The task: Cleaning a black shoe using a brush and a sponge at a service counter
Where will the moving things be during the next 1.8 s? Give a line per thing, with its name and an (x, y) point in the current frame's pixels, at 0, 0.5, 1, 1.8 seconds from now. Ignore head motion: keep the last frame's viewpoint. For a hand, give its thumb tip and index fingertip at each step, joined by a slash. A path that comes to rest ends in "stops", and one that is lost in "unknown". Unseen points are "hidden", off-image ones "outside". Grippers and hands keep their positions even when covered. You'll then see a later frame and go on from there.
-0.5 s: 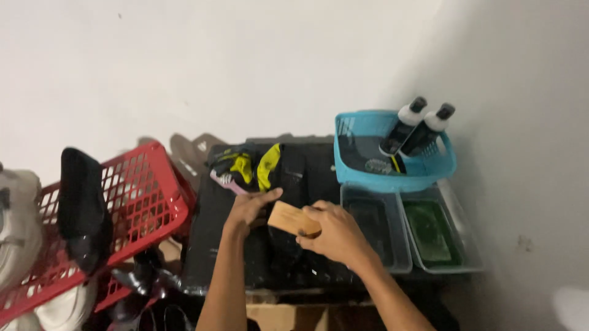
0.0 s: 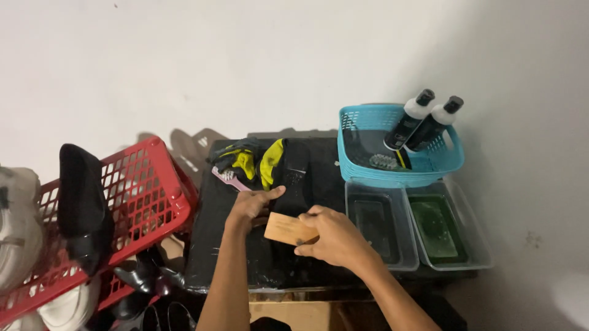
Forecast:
right hand: (297, 251)/(299, 220) (299, 250)/(302, 218) (300, 253)/(303, 221) (301, 261)/(304, 235)

